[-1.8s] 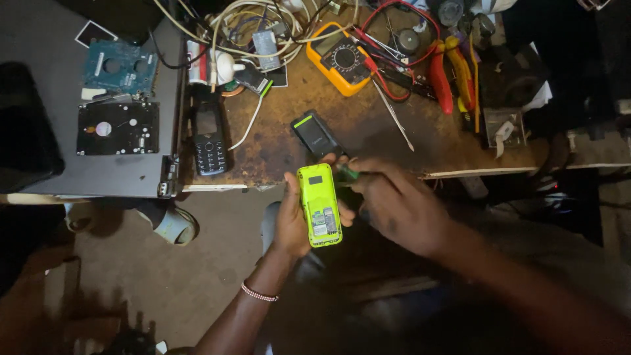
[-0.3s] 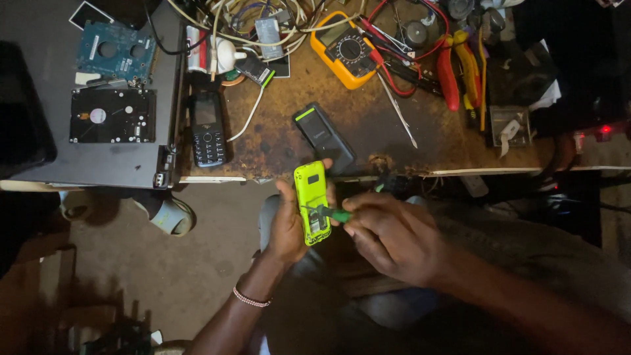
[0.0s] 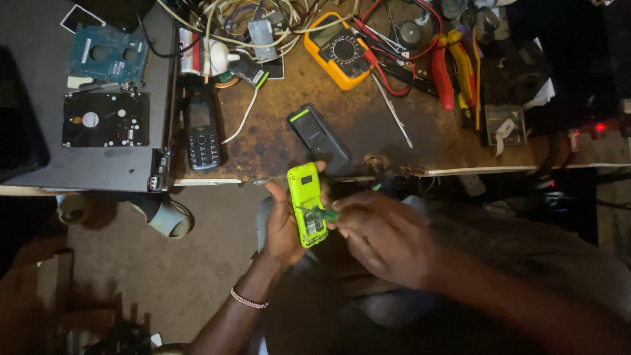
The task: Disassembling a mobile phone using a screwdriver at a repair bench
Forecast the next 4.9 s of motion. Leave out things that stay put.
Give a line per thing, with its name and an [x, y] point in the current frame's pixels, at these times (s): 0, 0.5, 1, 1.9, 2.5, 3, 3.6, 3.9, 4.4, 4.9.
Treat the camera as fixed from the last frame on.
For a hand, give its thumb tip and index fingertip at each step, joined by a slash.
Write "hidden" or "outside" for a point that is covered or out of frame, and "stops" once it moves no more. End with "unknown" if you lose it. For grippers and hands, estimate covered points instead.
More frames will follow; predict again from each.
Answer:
green-handled screwdriver: [330, 216] [336, 215] [347, 208] [344, 213] [341, 210] [337, 213] [340, 209] [341, 212] [341, 211] [357, 191]
left hand: [264, 184]/[325, 163] [284, 186]/[327, 166] [289, 188]/[325, 170] [291, 190]/[327, 170] [290, 189]/[324, 167] [293, 190]/[331, 168] [291, 189]/[328, 167] [290, 189]/[327, 167] [290, 188]/[327, 167] [282, 187]/[322, 167]
right hand: [343, 231]/[333, 216] [339, 214]/[339, 208] [349, 203]/[358, 188] [339, 234]/[343, 209] [341, 220]/[347, 204] [351, 227]/[348, 219] [345, 222]/[352, 210] [349, 222]/[353, 214] [346, 227]/[354, 213] [368, 205]/[372, 198]

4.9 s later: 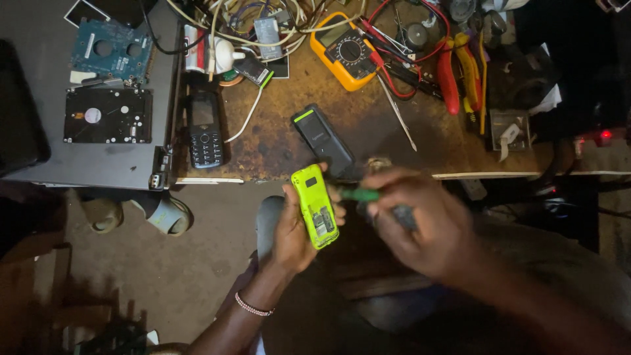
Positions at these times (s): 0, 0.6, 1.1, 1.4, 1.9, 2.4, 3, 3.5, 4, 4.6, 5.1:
lime green mobile phone: [314, 206] [317, 201] [304, 203] [304, 204] [305, 205] [303, 203] [301, 204] [303, 202] [308, 204] [313, 205] [315, 203]
green-handled screwdriver: [363, 195] [356, 171] [375, 185] [360, 204] [353, 208] [339, 209] [335, 209] [342, 211] [345, 198] [350, 201] [353, 200]
left hand: [285, 188]/[326, 169] [284, 175]/[333, 154] [270, 179]/[322, 178] [269, 178]/[323, 186] [270, 178]/[325, 187] [268, 182]/[320, 184] [262, 185]/[313, 182] [270, 182]/[318, 179] [271, 188]/[323, 182] [276, 190]/[327, 181] [276, 188]/[331, 179]
right hand: [373, 210]/[378, 203] [374, 192]/[368, 184] [393, 191]/[395, 180] [373, 215]/[374, 207] [366, 222]/[365, 215] [335, 221]/[352, 217] [328, 220]/[340, 219] [330, 228]/[333, 215] [350, 210]/[358, 199] [358, 216]/[351, 208] [360, 215]/[365, 203]

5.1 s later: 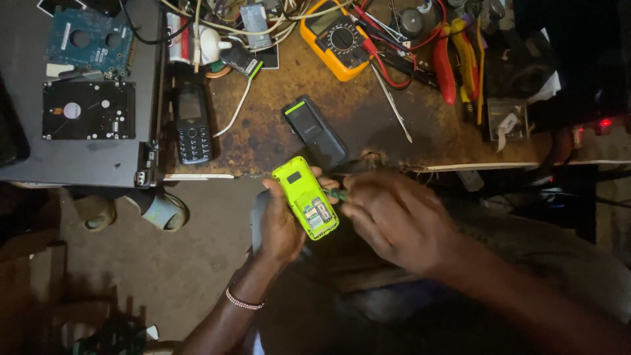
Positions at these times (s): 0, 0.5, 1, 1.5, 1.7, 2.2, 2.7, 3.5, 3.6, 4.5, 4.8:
lime green mobile phone: [306, 198] [308, 198] [305, 198] [306, 198] [305, 197] [308, 199] [315, 195] [287, 190] stops
green-handled screwdriver: [341, 195] [345, 195] [348, 193] [347, 195] [348, 195] [349, 165] [350, 168] [328, 233] [320, 239] [319, 234] [317, 234]
left hand: [265, 183]/[322, 173] [268, 184]/[322, 170] [264, 184]/[321, 170] [265, 184]/[321, 170] [264, 185]/[320, 170] [269, 182]/[321, 166] [276, 171]/[328, 149] [254, 174]/[300, 154] [254, 174]/[300, 155] [261, 180]/[301, 159] [260, 179]/[301, 159]
right hand: [349, 210]/[354, 198] [346, 213]/[351, 194] [369, 210]/[361, 201] [365, 213]/[356, 200] [368, 214]/[359, 203] [371, 182]/[356, 173] [368, 188]/[362, 177] [344, 248]/[339, 240] [338, 255]/[334, 245] [323, 246]/[344, 251] [332, 245]/[320, 230]

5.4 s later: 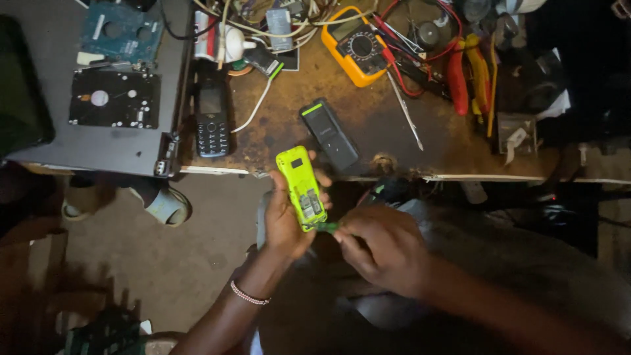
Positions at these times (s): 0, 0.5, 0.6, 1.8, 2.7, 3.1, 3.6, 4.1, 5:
right hand: [341, 235]/[343, 230] [343, 239]/[338, 232] [342, 236]/[352, 215] [345, 242]/[340, 229] [348, 242]/[332, 233] [334, 241]/[343, 227] [333, 253]/[328, 237] [352, 241]/[344, 236] [351, 243]/[348, 240]

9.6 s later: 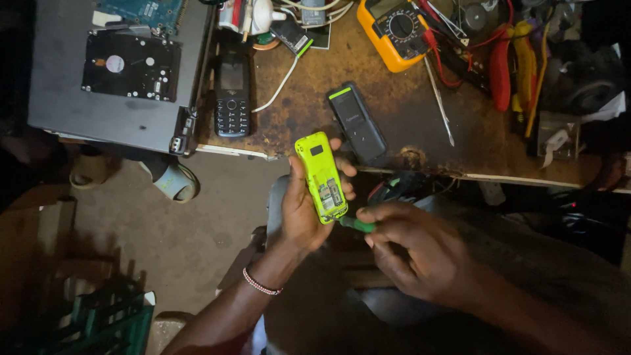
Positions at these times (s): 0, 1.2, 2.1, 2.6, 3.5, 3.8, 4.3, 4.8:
lime green mobile phone: [321, 177] [321, 178] [321, 177] [322, 178] [323, 177] [324, 170] [347, 124] [349, 128]
left hand: [292, 160]/[338, 144] [291, 160]/[338, 144] [293, 160]/[338, 144] [293, 160]/[339, 144] [298, 167]/[326, 146] [317, 172]/[316, 142] [370, 109]/[330, 105] [343, 109]/[323, 108]
right hand: [372, 244]/[373, 237] [377, 247]/[372, 246] [364, 249]/[370, 225] [368, 251]/[377, 241] [362, 222]/[353, 207] [357, 206]/[362, 204] [382, 149]/[389, 154] [382, 149]/[387, 152]

